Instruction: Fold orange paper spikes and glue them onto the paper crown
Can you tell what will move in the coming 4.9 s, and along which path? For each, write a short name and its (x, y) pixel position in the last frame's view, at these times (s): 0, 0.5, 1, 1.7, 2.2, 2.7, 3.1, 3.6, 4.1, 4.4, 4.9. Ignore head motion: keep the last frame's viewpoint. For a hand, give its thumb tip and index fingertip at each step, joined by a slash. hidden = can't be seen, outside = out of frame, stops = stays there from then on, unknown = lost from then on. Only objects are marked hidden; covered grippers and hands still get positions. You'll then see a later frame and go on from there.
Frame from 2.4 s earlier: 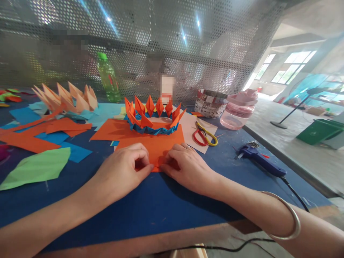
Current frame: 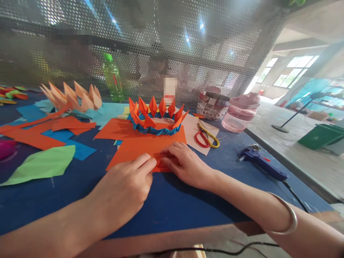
folded orange paper spike: (160, 162) (158, 167) (158, 167) (162, 164) (161, 165) (160, 164) (162, 161) (162, 161) (163, 160) (166, 158) (172, 132)
left hand: (138, 178)/(147, 185) (138, 174)/(154, 175) (141, 171)/(157, 173) (144, 171)/(163, 176) (143, 172)/(159, 180) (143, 169)/(156, 179) (144, 171)/(165, 178) (145, 171)/(160, 182) (147, 169)/(160, 180) (160, 170)/(161, 173) (173, 141)/(166, 150)
right hand: (163, 160)/(160, 158) (163, 167)/(155, 160) (163, 170)/(160, 173) (166, 169)/(166, 172) (165, 165)/(169, 166) (164, 165)/(169, 166) (164, 166)/(171, 166) (168, 160)/(172, 160) (168, 161)/(168, 153) (173, 157)/(171, 150) (186, 129)/(178, 137)

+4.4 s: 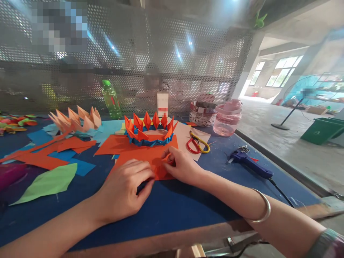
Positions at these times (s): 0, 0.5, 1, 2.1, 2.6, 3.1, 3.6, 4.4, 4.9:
folded orange paper spike: (158, 167) (161, 143) (158, 147) (149, 150) (149, 150) (138, 147) (126, 140) (129, 142) (132, 143)
blue hot glue gun: (250, 163) (250, 163) (250, 163) (250, 163) (243, 156) (227, 139) (201, 147) (158, 161) (157, 161)
left hand: (152, 179)/(154, 181) (162, 151)/(158, 159) (159, 151)/(157, 158) (156, 151)/(152, 146) (153, 149)/(153, 146) (145, 144)/(145, 144) (131, 137)/(131, 139) unknown
right hand: (165, 165)/(163, 160) (173, 139)/(167, 147) (159, 162)/(166, 168) (190, 160)/(190, 162) (242, 162)/(248, 159) (218, 150)/(215, 142) unknown

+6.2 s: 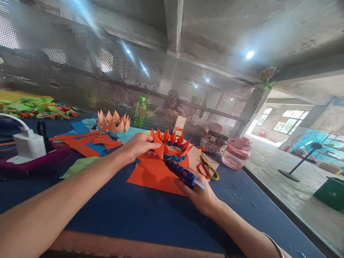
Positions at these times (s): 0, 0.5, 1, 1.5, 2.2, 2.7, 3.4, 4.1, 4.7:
folded orange paper spike: (159, 148) (158, 145) (159, 143) (155, 136) (153, 131) (154, 133) (166, 164) (171, 171) (172, 176)
blue hot glue gun: (182, 173) (207, 178) (256, 200) (263, 208) stops
orange and blue paper crown: (170, 147) (170, 147) (170, 147) (169, 147) (162, 159) (156, 153) (163, 170) stops
large orange paper sheet: (159, 176) (159, 176) (159, 176) (159, 176) (147, 185) (145, 191) (156, 199) stops
left hand: (165, 146)/(164, 146) (164, 140)/(162, 142) (164, 139)/(163, 140) (160, 131)/(160, 133) (158, 126)/(158, 127) (160, 127)/(159, 128) (169, 162)/(163, 168) (170, 173)/(164, 173) (171, 178)/(168, 182)
right hand: (177, 180)/(183, 183) (205, 185)/(206, 179) (255, 204)/(258, 196) (173, 160)/(173, 148) (165, 180)/(162, 176) (171, 175)/(167, 171) (178, 199)/(167, 179) (178, 202)/(168, 186) (178, 201)/(168, 189)

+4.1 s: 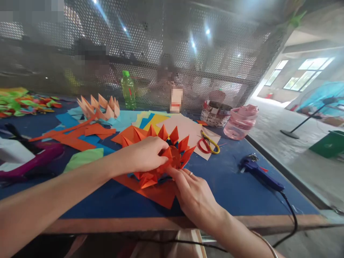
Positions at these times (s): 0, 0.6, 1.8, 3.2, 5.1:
folded orange paper spike: (167, 157) (169, 161) (170, 163) (173, 166) (171, 166)
left hand: (166, 158)/(159, 160) (168, 163)/(165, 167) (171, 167)/(162, 171) (162, 172)/(184, 154) (163, 176)/(178, 148)
right hand: (177, 183)/(165, 172) (177, 184)/(165, 175) (180, 180)/(173, 170) (180, 178)/(177, 156) (181, 185)/(174, 154)

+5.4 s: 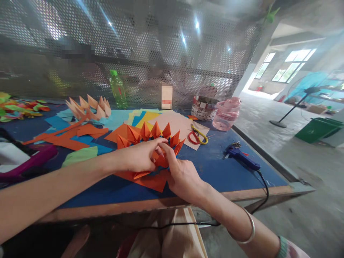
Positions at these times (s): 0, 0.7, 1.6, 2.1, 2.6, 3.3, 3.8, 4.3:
orange and blue paper crown: (149, 150) (151, 153) (147, 153) (149, 148) (156, 124) (159, 127) (162, 127) (166, 124)
left hand: (155, 167)/(169, 143) (143, 125)/(143, 121) (111, 140)/(115, 144) (115, 139)/(121, 142) (135, 115)/(140, 119) (139, 118)/(143, 121) (144, 123)/(146, 125) (145, 120)/(149, 121)
right hand: (170, 172)/(160, 145) (183, 153)/(182, 145) (175, 142)/(177, 145) (170, 139)/(170, 143) (174, 116)/(170, 119) (178, 120)/(174, 122) (182, 119)/(178, 121) unknown

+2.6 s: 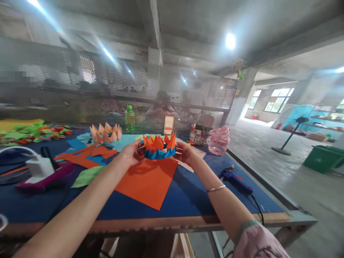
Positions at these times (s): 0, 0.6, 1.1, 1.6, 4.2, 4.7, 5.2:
orange and blue paper crown: (160, 147) (162, 150) (164, 150) (168, 146) (171, 149) (167, 146) (165, 139)
left hand: (144, 139)/(147, 142) (146, 142)/(149, 144) (150, 146)/(152, 147) (152, 144)/(155, 144) unknown
right hand: (174, 141)/(172, 143) (178, 144)/(175, 146) (182, 143)/(178, 144) unknown

